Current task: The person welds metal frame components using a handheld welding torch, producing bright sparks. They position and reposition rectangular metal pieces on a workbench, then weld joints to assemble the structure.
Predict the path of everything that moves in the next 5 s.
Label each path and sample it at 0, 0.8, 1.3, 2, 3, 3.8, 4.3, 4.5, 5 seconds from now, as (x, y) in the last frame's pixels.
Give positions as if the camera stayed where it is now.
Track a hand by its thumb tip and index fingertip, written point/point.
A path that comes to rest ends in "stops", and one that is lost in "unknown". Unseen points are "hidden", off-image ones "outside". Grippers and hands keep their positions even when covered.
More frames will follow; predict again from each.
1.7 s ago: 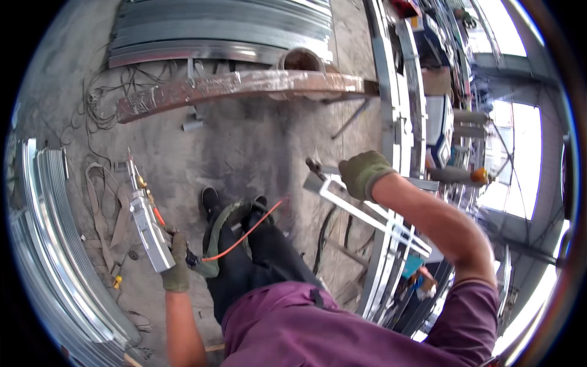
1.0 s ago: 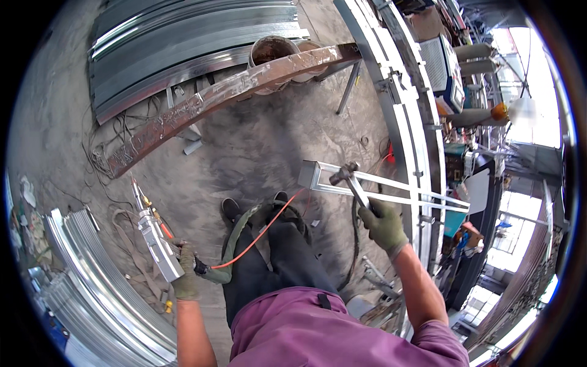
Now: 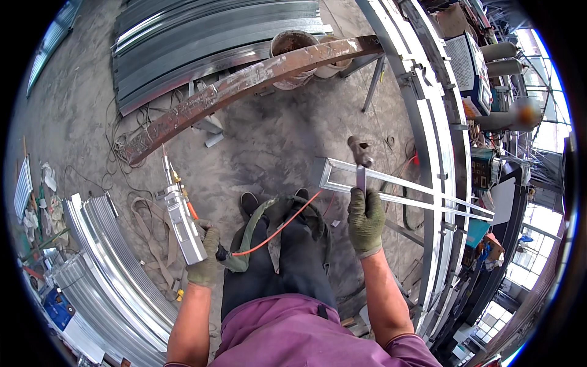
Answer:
silver handheld welding torch: (182, 223) (175, 220) (183, 224) (308, 233) (305, 229) (324, 217) (321, 215) (321, 215) (316, 215)
ball-peen hammer with metal handle: (361, 182) (341, 246) (395, 197) (439, 152) (368, 141) (350, 141) (352, 125) (365, 140) (416, 119)
left hand: (216, 231)/(209, 226) (212, 226)/(205, 219) (225, 215)/(229, 217) (343, 220)/(337, 223) (332, 216)/(328, 215) (350, 209)/(340, 201) (348, 205)/(339, 197) (347, 205)/(339, 197) (340, 200)/(335, 200)
right hand: (355, 193)/(354, 197) (338, 254)/(341, 253) (394, 207)/(398, 201) (441, 158)/(441, 155) (374, 148)/(369, 145) (357, 145)/(356, 144) (357, 136)/(357, 136) (374, 146)/(370, 145) (415, 118)/(409, 120)

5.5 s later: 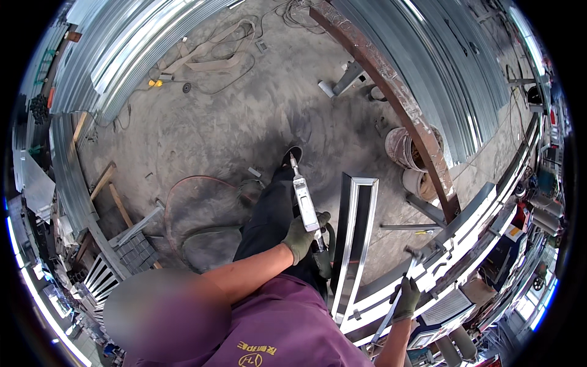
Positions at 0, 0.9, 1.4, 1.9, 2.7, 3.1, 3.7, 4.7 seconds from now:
silver handheld welding torch: (305, 200) (340, 196) (340, 197) (334, 200) (272, 184) (322, 236) (360, 261) (382, 271)
ball-peen hammer with metal handle: (408, 275) (386, 158) (399, 132) (383, 179) (390, 308) (380, 307) (388, 309) (388, 309)
left hand: (328, 214)/(325, 218) (353, 211)/(354, 216) (354, 211)/(357, 216) (348, 220)/(351, 218) (295, 200)/(296, 207) (339, 267)/(334, 262) (345, 292)/(356, 273) (326, 316)/(317, 312)
right hand: (406, 278)/(402, 275) (396, 160)/(391, 146) (401, 151)/(400, 131) (391, 187)/(390, 171) (381, 315)/(388, 312) (375, 316)/(380, 316) (336, 289)/(370, 273) (368, 271)/(372, 269)

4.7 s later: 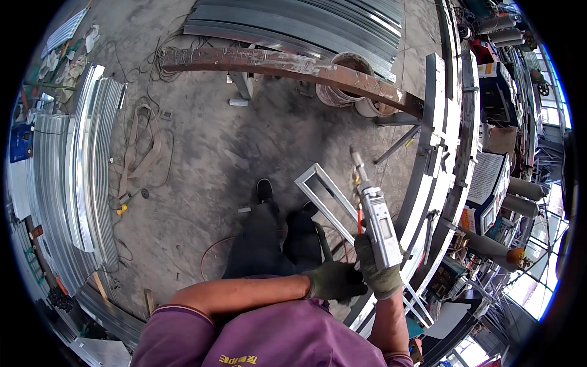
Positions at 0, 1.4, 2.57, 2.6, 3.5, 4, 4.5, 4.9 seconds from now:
silver handheld welding torch: (379, 225) (341, 227) (335, 236) (334, 235) (322, 236) (321, 237) stops
left hand: (363, 291)/(357, 290) (341, 294)/(344, 291) (325, 303)/(320, 300) (324, 302)/(320, 300) (306, 304)/(306, 299) (302, 305)/(308, 298) stops
right hand: (358, 241)/(361, 237) (320, 244)/(327, 237) (311, 248)/(315, 239) (310, 247)/(314, 238) (298, 241)/(305, 243) (295, 241)/(304, 239) (295, 240)/(301, 241) (291, 248)/(301, 237)

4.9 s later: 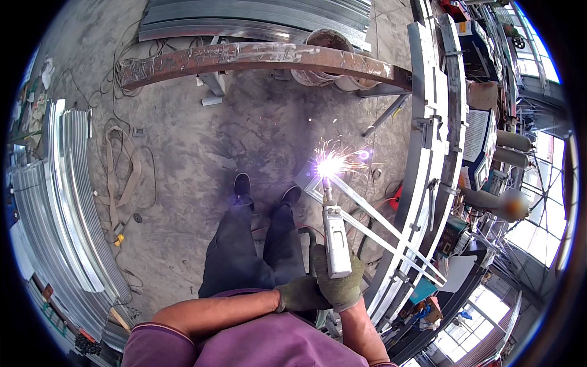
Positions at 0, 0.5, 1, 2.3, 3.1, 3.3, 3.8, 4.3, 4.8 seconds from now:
silver handheld welding torch: (336, 239) (334, 242) (336, 246) (345, 253) (285, 253) (284, 252) (282, 251) stops
left hand: (331, 305)/(332, 296) (330, 306)/(331, 298) (330, 313)/(333, 303) (292, 310)/(291, 298) (220, 303)/(216, 292) (219, 304)/(213, 293) (215, 300)/(212, 290) (212, 297)/(210, 287) (211, 296)/(207, 285)
right hand: (313, 257)/(320, 244) (316, 252)/(322, 252) (312, 265)/(323, 250) (331, 255)/(333, 251) (272, 249)/(282, 244) (270, 248)/(279, 244) (268, 244)/(276, 242) stops

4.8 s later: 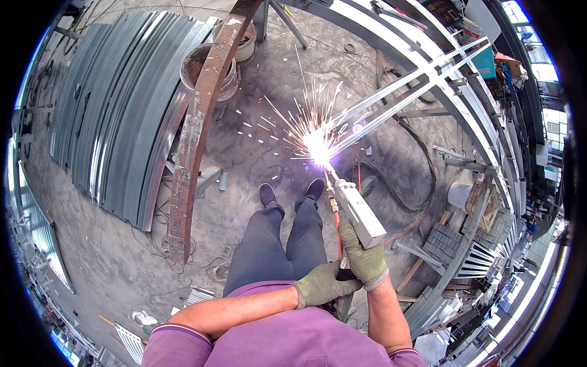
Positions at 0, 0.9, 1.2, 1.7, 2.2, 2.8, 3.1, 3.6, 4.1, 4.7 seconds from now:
silver handheld welding torch: (358, 213) (356, 218) (356, 220) (335, 227) (351, 224) (351, 215) (349, 216) (349, 216) (360, 224) (392, 213)
left hand: (358, 285)/(353, 279) (356, 289)/(351, 280) (355, 290)/(351, 282) (351, 293)/(349, 290) (355, 291)/(351, 279) (356, 284)/(352, 278) (353, 285)/(351, 278) (351, 285)/(351, 279) (355, 289)/(350, 278) (340, 252)/(331, 227)
right hand: (339, 227)/(345, 216) (338, 232)/(342, 225) (338, 233)/(342, 224) (322, 243)/(326, 233) (333, 244)/(338, 233) (334, 231)/(339, 223) (331, 234)/(336, 224) (331, 234)/(335, 223) (341, 244)/(346, 233) (365, 226)/(370, 209)

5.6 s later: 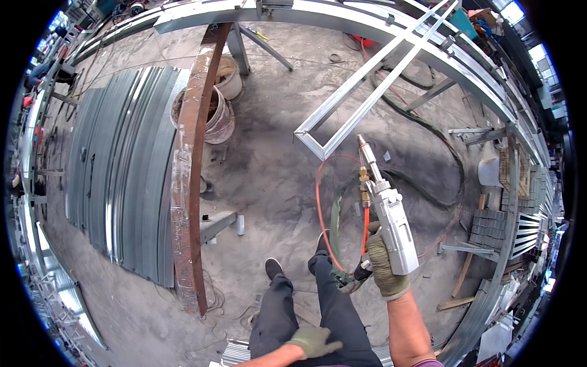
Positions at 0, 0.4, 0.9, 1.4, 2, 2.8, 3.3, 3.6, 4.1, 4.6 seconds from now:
silver handheld welding torch: (393, 227) (382, 233) (370, 212) (356, 198) (347, 195) (345, 194) (345, 191) (343, 195) stops
left hand: (338, 342)/(325, 338) (333, 360)/(330, 355) (195, 174)/(168, 154) (191, 163)/(168, 142) (190, 164)/(167, 144) (192, 163)/(169, 142) (192, 161)/(169, 140) (192, 164)/(168, 144) (194, 162)/(169, 141) (192, 157)/(175, 148)
right hand: (369, 244)/(373, 228) (354, 249)/(360, 230) (345, 218)/(351, 203) (332, 203)/(335, 196) (325, 200)/(328, 194) (322, 199)/(325, 195) (329, 199)/(327, 192) (320, 202)/(323, 196) stops

